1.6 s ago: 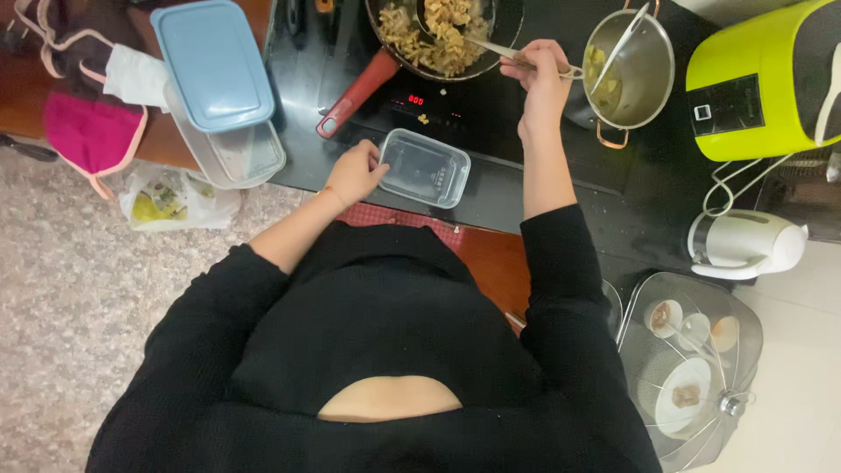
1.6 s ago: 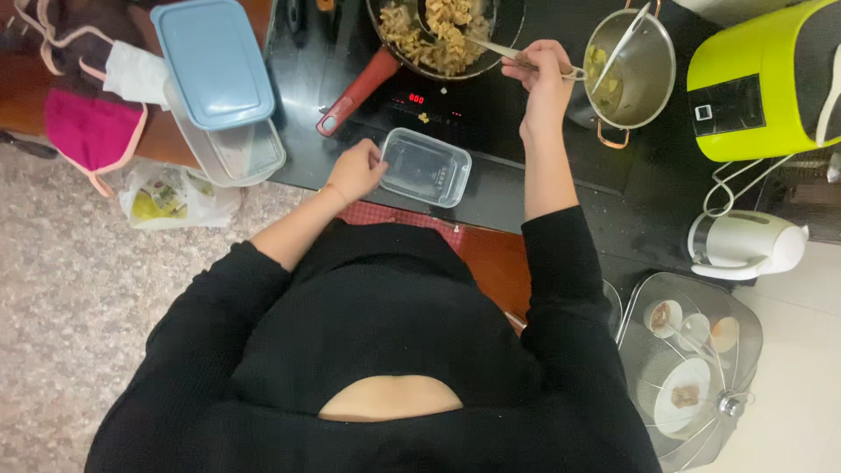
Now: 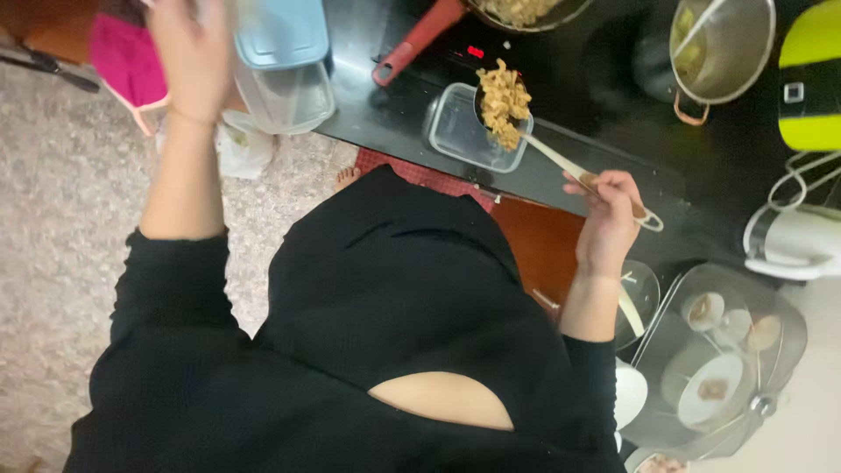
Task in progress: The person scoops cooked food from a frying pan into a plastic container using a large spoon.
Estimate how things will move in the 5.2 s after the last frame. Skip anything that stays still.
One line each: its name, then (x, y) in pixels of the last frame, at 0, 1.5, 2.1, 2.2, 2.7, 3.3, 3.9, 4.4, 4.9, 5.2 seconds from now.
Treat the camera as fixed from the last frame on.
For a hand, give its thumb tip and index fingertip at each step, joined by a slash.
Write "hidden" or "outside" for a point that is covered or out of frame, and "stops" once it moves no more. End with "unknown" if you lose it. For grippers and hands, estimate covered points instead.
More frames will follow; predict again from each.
metal ladle with wooden handle: (552, 155) (565, 149) (531, 168) (533, 174) (629, 37) outside (519, 16) outside outside outside
frying pan with red handle: (523, 9) (523, 9) (523, 9) (523, 9) (523, 9) outside outside outside outside outside
right hand: (601, 186)/(596, 187) (605, 183)/(597, 184) (532, 215)/(534, 196) (536, 222)/(538, 217) (649, 75)/(643, 80) (589, 18)/(588, 11) (546, 38)/(540, 34) outside outside outside

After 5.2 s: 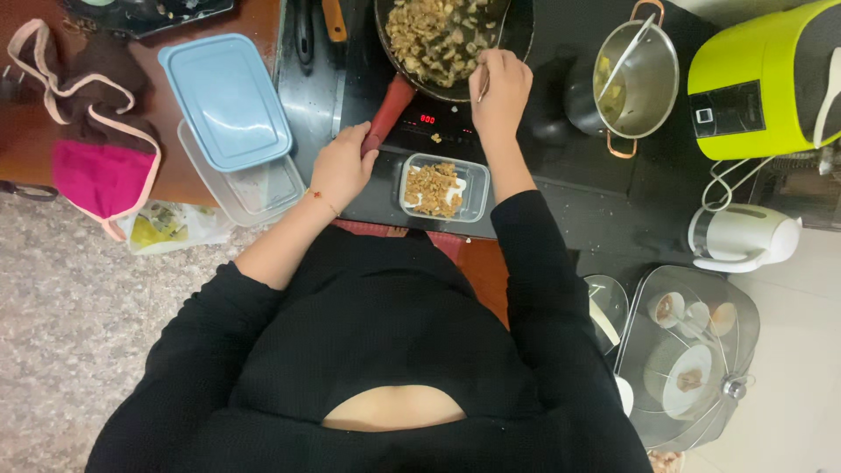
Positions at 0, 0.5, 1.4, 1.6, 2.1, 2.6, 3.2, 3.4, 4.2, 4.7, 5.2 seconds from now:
metal ladle with wooden handle: (499, 33) (457, 41) (432, 117) (431, 124) (423, 134) (419, 135) stops
frying pan with red handle: (452, 39) (451, 36) (452, 51) (454, 56) (453, 59) stops
left hand: (373, 154)/(369, 127) (372, 153)/(369, 128) (380, 136)/(370, 131) stops
right hand: (485, 67)/(482, 62) (451, 64)/(449, 69) (418, 173)/(421, 167) (414, 181)/(417, 173) (402, 189)/(409, 182) (396, 191)/(403, 184) (393, 192)/(399, 185) (393, 193)/(399, 186) (398, 199)/(399, 190) (396, 200)/(398, 191) (401, 193)/(401, 190)

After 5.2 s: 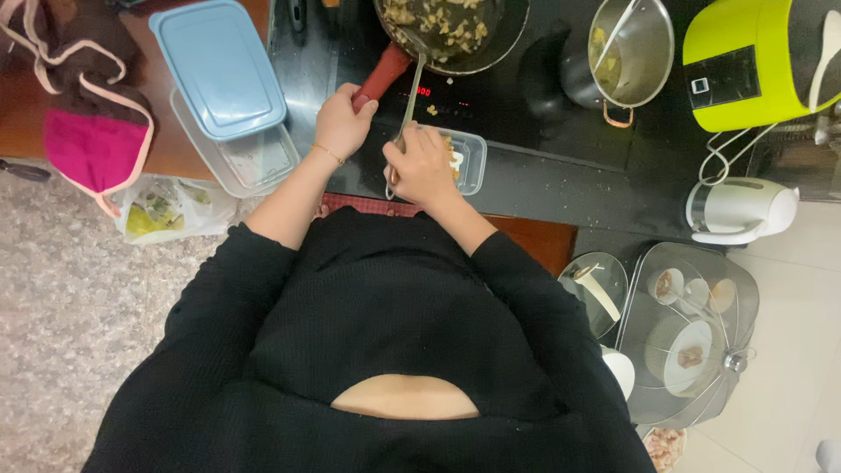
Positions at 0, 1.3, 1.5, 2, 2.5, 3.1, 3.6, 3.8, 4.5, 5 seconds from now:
metal ladle with wooden handle: (413, 96) (497, 52) (514, 104) (496, 186) (535, 147) (518, 7) (535, 1) (527, 22) (461, 9) (451, 62)
frying pan with red handle: (451, 25) (465, 37) (464, 53) (504, 67) (514, 59) (502, 36) stops
left hand: (373, 101)/(365, 96) (370, 113)/(365, 93) (364, 106)/(355, 78) (387, 120)/(386, 93) (348, 103)/(357, 79) (296, 244)/(290, 235) (239, 339)/(242, 345) (234, 322)/(233, 327) (232, 303)/(232, 307) (236, 301)/(234, 305)
right hand: (397, 156)/(398, 152) (530, 71)/(525, 73) (560, 128)/(553, 131) (503, 228)/(500, 224) (555, 211)/(547, 214) (518, 18)/(513, 23) (533, 31)/(525, 33) (535, 42)/(526, 48) (453, 35)/(450, 34) (442, 103)/(440, 101)

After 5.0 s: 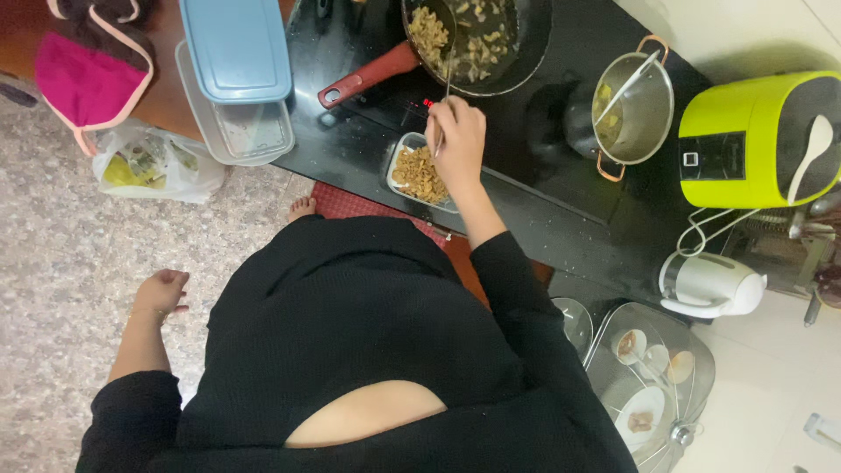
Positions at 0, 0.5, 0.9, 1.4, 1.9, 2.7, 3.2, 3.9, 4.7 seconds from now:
metal ladle with wooden handle: (449, 76) (446, 102) (440, 105) (434, 99) (440, 102) (477, 80) (534, 111) (478, 221) (485, 216)
left hand: (189, 271)/(187, 276) (198, 256)/(192, 262) (202, 250)/(195, 258) (198, 251)/(191, 257) (203, 252)/(197, 254) (201, 256)/(194, 263) (200, 253)/(192, 260) (209, 233)/(202, 234) (211, 239)/(206, 240)
right hand: (434, 114)/(432, 111) (428, 158)/(428, 151) (412, 170)/(417, 156) (408, 167)/(408, 153) (418, 150)/(416, 146) (510, 86)/(509, 93) (569, 135)/(567, 137) (479, 264)/(482, 245) (486, 271)/(491, 255)

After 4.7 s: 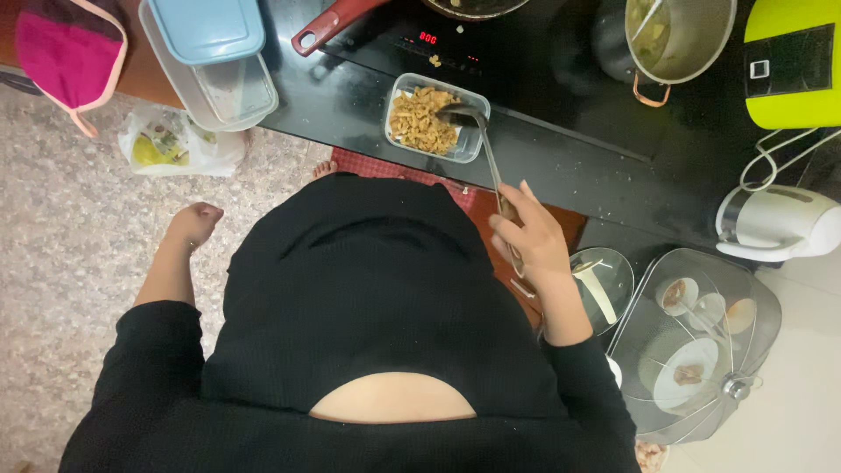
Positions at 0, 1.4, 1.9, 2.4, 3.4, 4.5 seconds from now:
metal ladle with wooden handle: (491, 160) outside outside outside (457, 9) outside
left hand: (225, 209)/(221, 210) (260, 251)/(256, 257) (231, 262)/(228, 271) (202, 214)/(200, 223) (189, 193)/(185, 201) (186, 193)/(183, 201)
right hand: (495, 223)/(500, 204) outside outside outside (466, 79)/(465, 67) (477, 18)/(476, 7)

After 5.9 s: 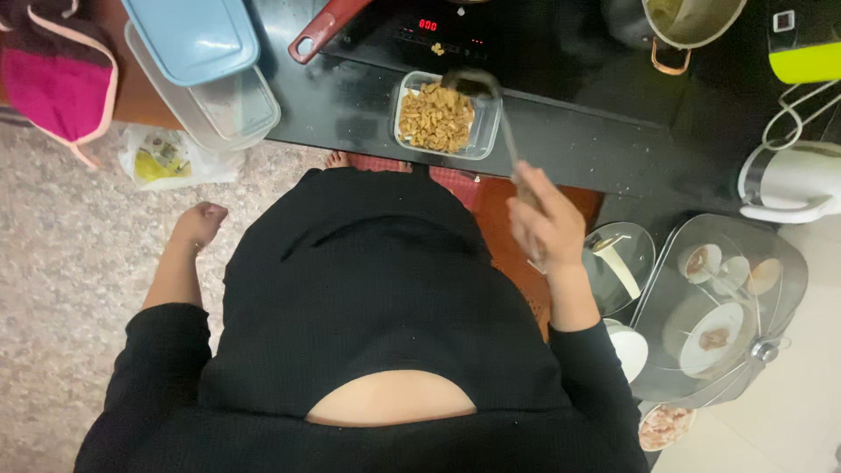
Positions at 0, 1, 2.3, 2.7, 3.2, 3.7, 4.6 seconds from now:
metal ladle with wooden handle: (509, 142) outside outside outside (480, 33) (499, 32) (505, 33)
left hand: (230, 209)/(226, 211) (271, 297)/(271, 303) (269, 279)/(270, 286) (267, 272)/(267, 278) (265, 268)/(264, 275) (277, 238)/(273, 237) (436, 113)/(434, 117)
right hand: (521, 199)/(519, 188) outside outside (520, 35)/(509, 39) (474, 97)/(472, 91) (505, 81)/(498, 77) (508, 68)/(499, 64)

